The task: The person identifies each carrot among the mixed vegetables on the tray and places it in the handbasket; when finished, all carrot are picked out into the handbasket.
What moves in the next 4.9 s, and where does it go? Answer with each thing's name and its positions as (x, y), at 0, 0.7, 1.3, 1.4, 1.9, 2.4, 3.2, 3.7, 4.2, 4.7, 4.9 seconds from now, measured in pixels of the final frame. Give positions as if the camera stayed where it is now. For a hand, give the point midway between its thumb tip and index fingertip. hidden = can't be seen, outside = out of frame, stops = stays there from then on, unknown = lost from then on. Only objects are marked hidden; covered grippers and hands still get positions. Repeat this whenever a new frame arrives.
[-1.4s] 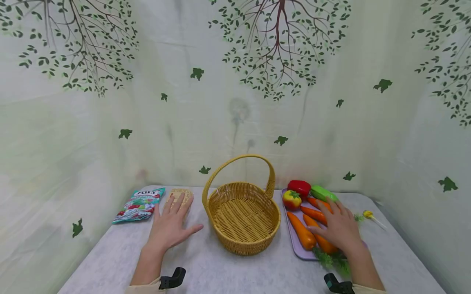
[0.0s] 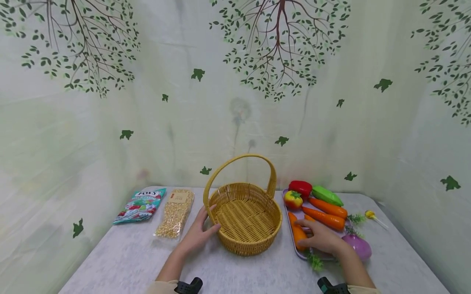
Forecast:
orange carrot with green leaves: (298, 233) (297, 233) (297, 232) (297, 230) (298, 223) (298, 215) (281, 211) (256, 211) (242, 213) (234, 218) (232, 219)
right hand: (287, 234) (284, 234) (284, 233) (284, 232) (287, 226) (287, 213) (274, 211) (248, 214) (234, 216) (225, 218) (223, 221)

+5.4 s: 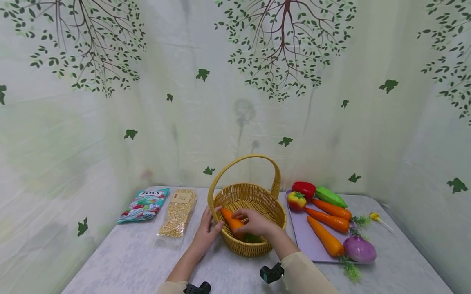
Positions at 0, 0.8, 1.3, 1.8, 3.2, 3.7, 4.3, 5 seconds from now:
right hand: (226, 225) (227, 222) (233, 209) (246, 208) (301, 209) (307, 215) (305, 224) (301, 234)

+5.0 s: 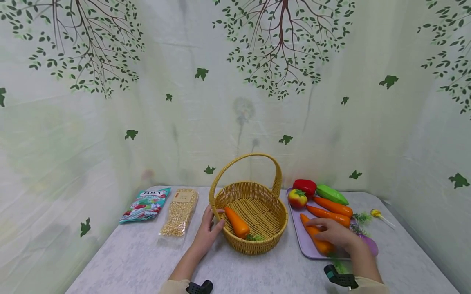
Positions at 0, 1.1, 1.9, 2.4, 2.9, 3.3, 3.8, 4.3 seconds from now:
orange carrot with green leaves: (318, 235) (313, 228) (307, 220) (290, 217) (276, 214) (271, 211) (261, 211) (252, 213)
right hand: (302, 232) (302, 228) (297, 220) (283, 220) (269, 219) (263, 216) (253, 214) (246, 215)

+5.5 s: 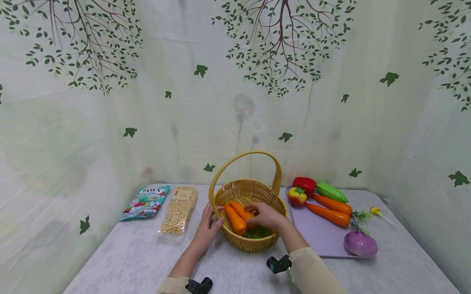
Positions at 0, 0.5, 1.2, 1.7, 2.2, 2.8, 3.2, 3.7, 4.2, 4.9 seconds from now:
right hand: (238, 216) (241, 206) (259, 199) (290, 193) (315, 195) (332, 204) (333, 209) (331, 216) (329, 219) (329, 213)

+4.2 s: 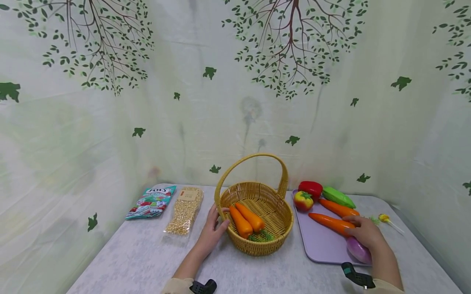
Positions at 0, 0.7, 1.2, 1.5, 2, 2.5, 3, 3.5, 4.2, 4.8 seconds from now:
orange carrot with green leaves: (333, 224) (332, 219) (328, 211) (323, 207) (308, 205) (292, 205) (281, 206) (273, 207) (265, 213) (258, 212)
right hand: (336, 224) (337, 219) (333, 212) (327, 209) (311, 203) (296, 203) (284, 205) (275, 207) (263, 211) (255, 213)

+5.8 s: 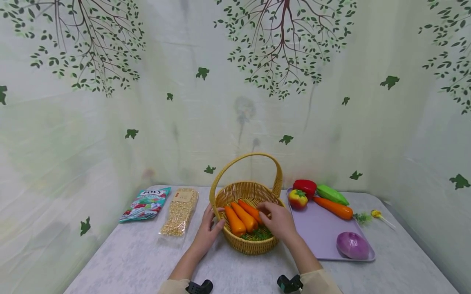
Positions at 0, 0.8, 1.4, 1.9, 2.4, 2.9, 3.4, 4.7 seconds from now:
right hand: (251, 211) (266, 202) (293, 193) (313, 193) (325, 195) (332, 200) (332, 204) (335, 214)

